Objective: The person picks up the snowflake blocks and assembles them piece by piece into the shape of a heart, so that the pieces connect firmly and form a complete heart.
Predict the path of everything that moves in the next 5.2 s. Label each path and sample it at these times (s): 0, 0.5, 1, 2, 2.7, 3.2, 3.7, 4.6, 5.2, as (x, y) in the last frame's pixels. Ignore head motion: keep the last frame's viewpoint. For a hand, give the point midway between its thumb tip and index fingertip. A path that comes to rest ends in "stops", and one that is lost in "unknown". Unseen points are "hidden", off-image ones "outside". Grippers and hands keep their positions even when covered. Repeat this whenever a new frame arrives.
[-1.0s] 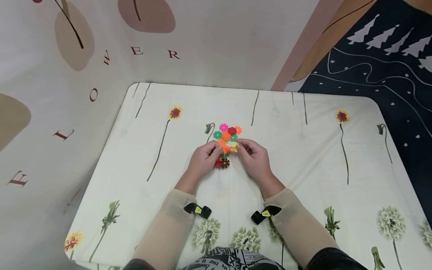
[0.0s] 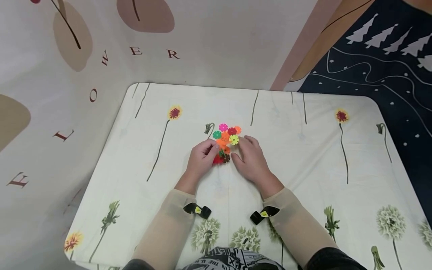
multicolored snowflake block chain: (221, 151) (221, 152) (218, 156) (215, 160) (216, 162) (217, 165) stops
yellow snowflake block: (234, 140) (233, 142) (230, 146) (220, 145) (224, 148) (226, 150) (226, 151) (223, 151) (222, 151)
green snowflake block: hidden (236, 151) (233, 152) (234, 150) (231, 148) (230, 150) (230, 151) (229, 149) (228, 148)
right hand: (226, 145) (229, 153) (226, 154) (226, 151) (225, 150) (225, 150) (226, 151) (226, 149) (220, 158)

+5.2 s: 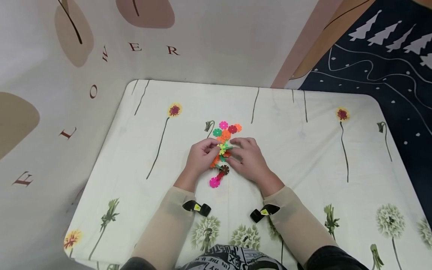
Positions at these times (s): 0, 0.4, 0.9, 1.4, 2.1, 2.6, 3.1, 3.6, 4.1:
orange snowflake block: (227, 154) (230, 150) (235, 145) (234, 146) (234, 147) (233, 147) (235, 147) (229, 142) (230, 143)
right hand: (221, 156) (223, 150) (231, 141) (230, 141) (230, 142) (229, 143) (232, 139) (220, 154) (218, 157)

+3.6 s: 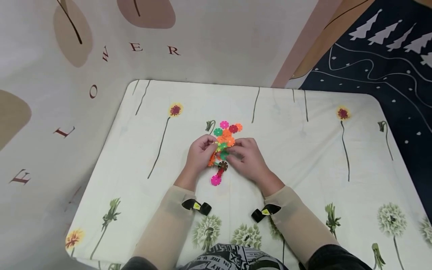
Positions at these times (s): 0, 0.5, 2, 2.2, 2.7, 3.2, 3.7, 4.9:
multicolored snowflake block chain: (213, 161) (213, 162) (212, 161) (212, 161) (211, 162) (209, 162) (208, 161) (212, 178)
yellow snowflake block: (219, 148) (218, 151) (219, 149) (218, 150) (217, 151) (215, 151) (215, 150) (216, 165)
orange snowflake block: (230, 142) (230, 143) (231, 143) (231, 144) (230, 146) (228, 146) (227, 146) (226, 156)
green snowflake block: (224, 156) (226, 157) (239, 141) (238, 142) (236, 145) (234, 145) (233, 146) (228, 146)
left hand: (211, 144) (212, 144) (213, 144) (213, 144) (212, 144) (211, 145) (210, 144) (219, 151)
right hand: (221, 153) (219, 156) (233, 142) (232, 142) (230, 145) (229, 146) (227, 146) (223, 146)

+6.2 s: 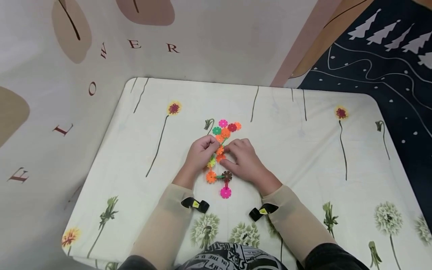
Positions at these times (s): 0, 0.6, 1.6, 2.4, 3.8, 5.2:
orange snowflake block: (221, 157) (224, 156) (233, 139) (232, 141) (231, 140) (229, 138)
right hand: (216, 158) (218, 154) (230, 138) (227, 140) (227, 137) (222, 148)

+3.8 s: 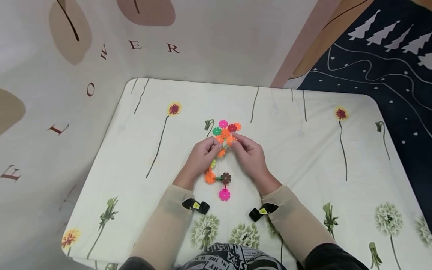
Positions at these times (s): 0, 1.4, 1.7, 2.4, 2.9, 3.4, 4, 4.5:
multicolored snowflake block chain: (211, 178) (211, 177) (211, 177) (211, 178) (210, 178) (210, 179) (212, 172) (213, 160)
yellow snowflake block: (213, 164) (212, 163) (212, 162) (214, 164) (213, 165) (212, 165) (211, 158) (213, 146)
orange snowflake block: (221, 153) (221, 151) (221, 151) (223, 153) (222, 153) (222, 154) (218, 145) (218, 133)
orange snowflake block: (231, 140) (229, 139) (230, 139) (232, 142) (233, 143) (232, 144) (224, 133) (226, 122)
light green snowflake block: hidden (229, 150) (240, 137) (239, 136) (238, 138) (237, 139) (234, 126) (232, 116)
left hand: (213, 148) (213, 146) (214, 147) (215, 149) (215, 150) (215, 150) (209, 140) (207, 135)
right hand: (227, 138) (222, 149) (235, 135) (234, 134) (233, 136) (232, 138) (215, 157) (219, 154)

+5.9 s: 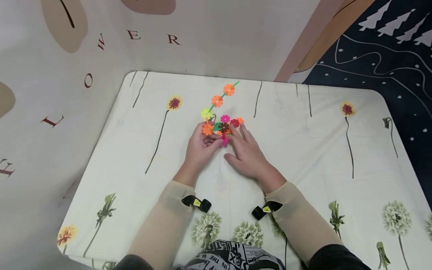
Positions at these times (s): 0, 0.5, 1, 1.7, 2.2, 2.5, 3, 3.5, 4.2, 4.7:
yellow snowflake block: (207, 114) (206, 113) (204, 112) (202, 111) (204, 111) (203, 112) (204, 112) (206, 113) (200, 111) (198, 110)
green snowflake block: (211, 108) (212, 107) (210, 106) (206, 105) (208, 105) (208, 106) (208, 107) (211, 108) (204, 104) (201, 103)
orange snowflake block: (217, 101) (217, 101) (215, 99) (211, 98) (214, 99) (213, 99) (214, 100) (217, 101) (209, 98) (206, 97)
green snowflake block: (223, 96) (223, 95) (221, 94) (217, 92) (219, 93) (218, 93) (220, 95) (222, 96) (214, 92) (211, 91)
orange snowflake block: (229, 90) (229, 89) (226, 89) (222, 87) (225, 88) (224, 88) (225, 89) (227, 90) (219, 86) (216, 85)
light green snowflake block: (236, 83) (235, 83) (232, 83) (228, 80) (232, 82) (231, 81) (232, 83) (234, 85) (224, 80) (221, 79)
orange snowflake block: hidden (232, 133) (233, 136) (230, 138) (229, 140) (228, 140) (229, 141) (228, 141) (228, 137) (227, 136)
right hand: (220, 146) (224, 145) (229, 136) (224, 140) (224, 141) (224, 141) (224, 141) (223, 141) (226, 138) (225, 145)

